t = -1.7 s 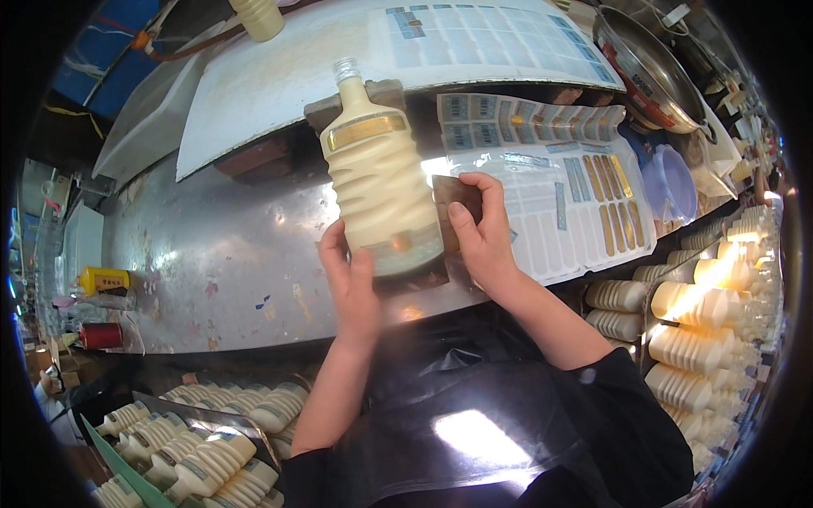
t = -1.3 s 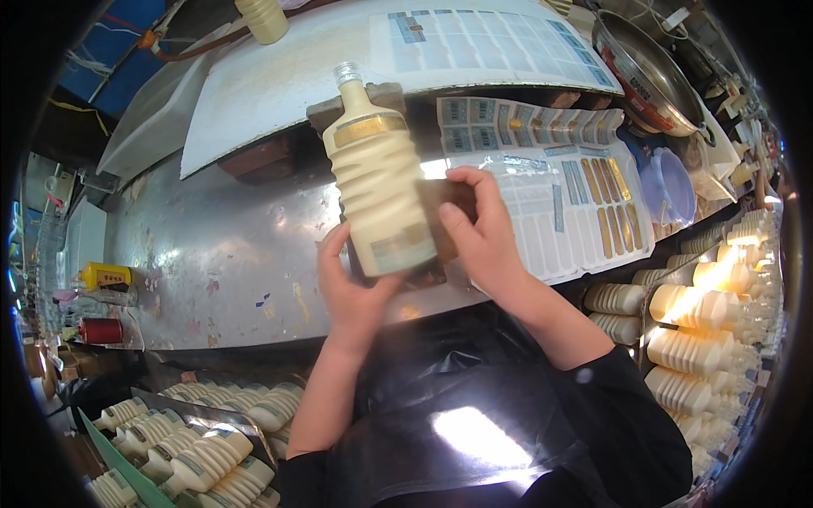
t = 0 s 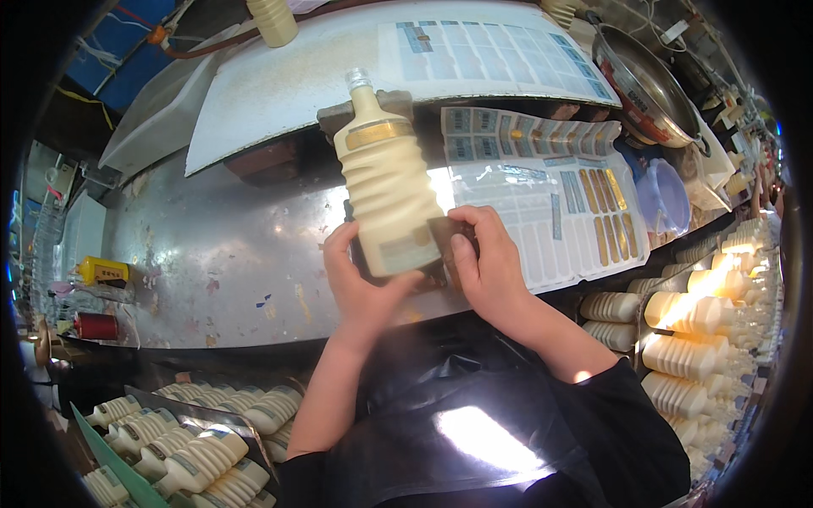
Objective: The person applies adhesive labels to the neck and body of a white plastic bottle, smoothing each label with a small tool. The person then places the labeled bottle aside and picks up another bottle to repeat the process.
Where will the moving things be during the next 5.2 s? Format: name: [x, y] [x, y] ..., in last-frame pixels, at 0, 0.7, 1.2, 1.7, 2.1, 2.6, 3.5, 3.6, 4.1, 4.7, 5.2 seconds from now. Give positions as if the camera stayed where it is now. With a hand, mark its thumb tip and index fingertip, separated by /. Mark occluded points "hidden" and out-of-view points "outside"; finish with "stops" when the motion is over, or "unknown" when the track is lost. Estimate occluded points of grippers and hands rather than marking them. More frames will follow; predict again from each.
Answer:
flat brown scraper: [450, 244] [435, 236] [422, 229] [425, 259] [422, 259] [457, 252] [449, 220] [451, 216] [421, 271] [433, 258] [441, 249]
left hand: [411, 271]/[355, 224] [407, 260]/[355, 227] [416, 268]/[356, 227] [394, 249]/[343, 217] [364, 237]/[339, 215] [350, 247]/[333, 224] [386, 288]/[363, 252] [385, 288]/[360, 253] [383, 286]/[364, 252] [353, 281]/[342, 255] [371, 254]/[353, 230]
right hand: [460, 239]/[456, 216] [407, 314]/[394, 297] [435, 243]/[423, 223] [427, 252]/[434, 230] [430, 260]/[435, 239] [462, 242]/[465, 223] [456, 216]/[459, 198] [453, 223]/[459, 203] [436, 306]/[418, 287] [378, 322]/[367, 303] [449, 243]/[455, 222]

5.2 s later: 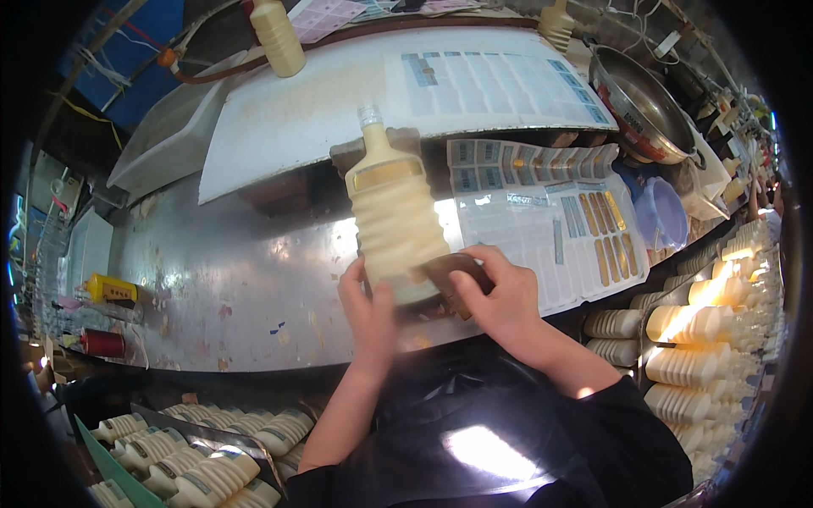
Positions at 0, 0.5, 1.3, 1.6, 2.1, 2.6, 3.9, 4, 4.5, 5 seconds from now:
flat brown scraper: [450, 278] [473, 245] [550, 289] [534, 275] [501, 249] [451, 213] [456, 229] [450, 230] [451, 231] [458, 231]
blue-gray label strip: [495, 258] [495, 258] [495, 258] [490, 283] [500, 304] hidden [385, 192] stops
left hand: [382, 284]/[364, 260] [407, 290]/[373, 257] [403, 298]/[407, 258] [398, 293]/[397, 257] [404, 293]/[370, 244] [390, 242]/[343, 201] [348, 191]/[349, 182] [351, 190]/[349, 180] [347, 192]/[347, 182] [348, 191]/[354, 179]
right hand: [457, 273]/[462, 252] [483, 235]/[478, 225] [540, 241]/[537, 241] [511, 325]/[510, 298] [514, 327]/[512, 322] [419, 179]/[409, 175] [418, 171]/[414, 164] [407, 177]/[411, 170] [407, 177]/[411, 171] [414, 179]/[415, 168]

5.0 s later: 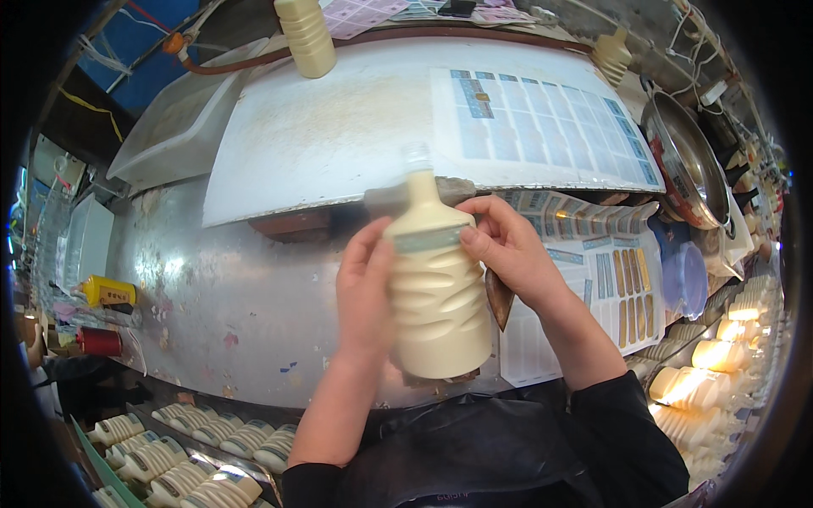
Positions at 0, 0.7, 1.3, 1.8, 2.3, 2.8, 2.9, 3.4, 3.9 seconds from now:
flat brown scraper: [498, 298] [517, 309] [517, 308] [500, 335] [491, 345] [500, 303] [496, 298] [487, 299] [499, 297]
blue-gray label strip: [428, 239] [442, 236] [453, 240] [434, 247] [415, 245] [420, 244] stops
left hand: [383, 241]/[388, 221] [436, 275]/[402, 234] [456, 284]/[400, 240] [418, 285]/[396, 240] [402, 281]/[404, 237] [388, 260]/[373, 224] [379, 248]/[375, 223] [376, 239]/[381, 225] [362, 239]/[380, 223]
right hand: [459, 235]/[459, 215] [489, 244]/[465, 245] [486, 245]/[462, 255] [479, 264]/[459, 245] [474, 272]/[458, 237] [465, 235]/[459, 216] [459, 224]/[453, 214] [452, 232]/[455, 221] [465, 225]/[455, 216]

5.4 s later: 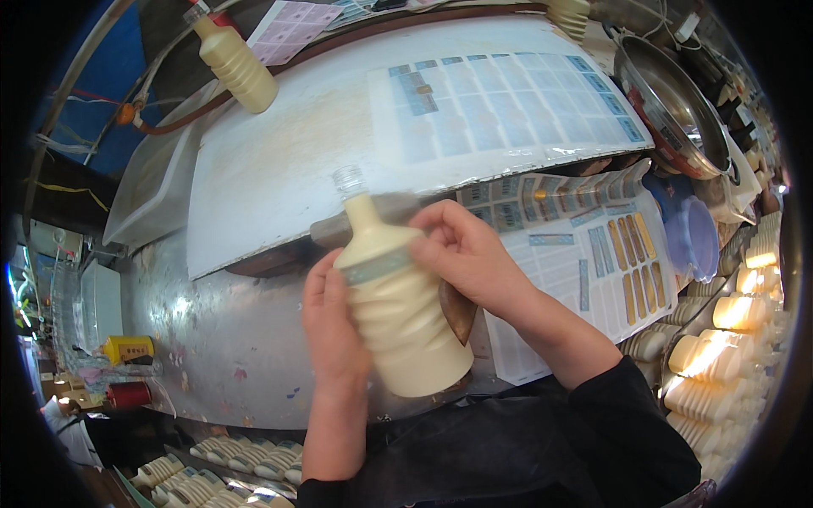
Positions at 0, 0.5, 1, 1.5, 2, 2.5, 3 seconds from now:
cream ribbed bottle: [399, 298] [403, 299] [402, 297] [410, 296] [414, 301] [417, 300] [422, 302]
flat brown scraper: [457, 309] [460, 309] [430, 204] [435, 205] [356, 213] [390, 220] [348, 228]
blue-gray label strip: [379, 265] [385, 267] [387, 259] [395, 261] [398, 260] [400, 259] hidden
left hand: [326, 269]/[342, 251] [340, 268]/[346, 253] [311, 269]/[345, 249] [358, 273]/[352, 252] [410, 296]/[352, 253] [415, 294]/[359, 254] [427, 291]/[365, 255]
right hand: [411, 245]/[414, 231] [408, 246]/[418, 232] [429, 197]/[421, 168] [438, 196]/[444, 159] [381, 229]/[365, 180] [404, 215]/[389, 169] [370, 239]/[347, 196]

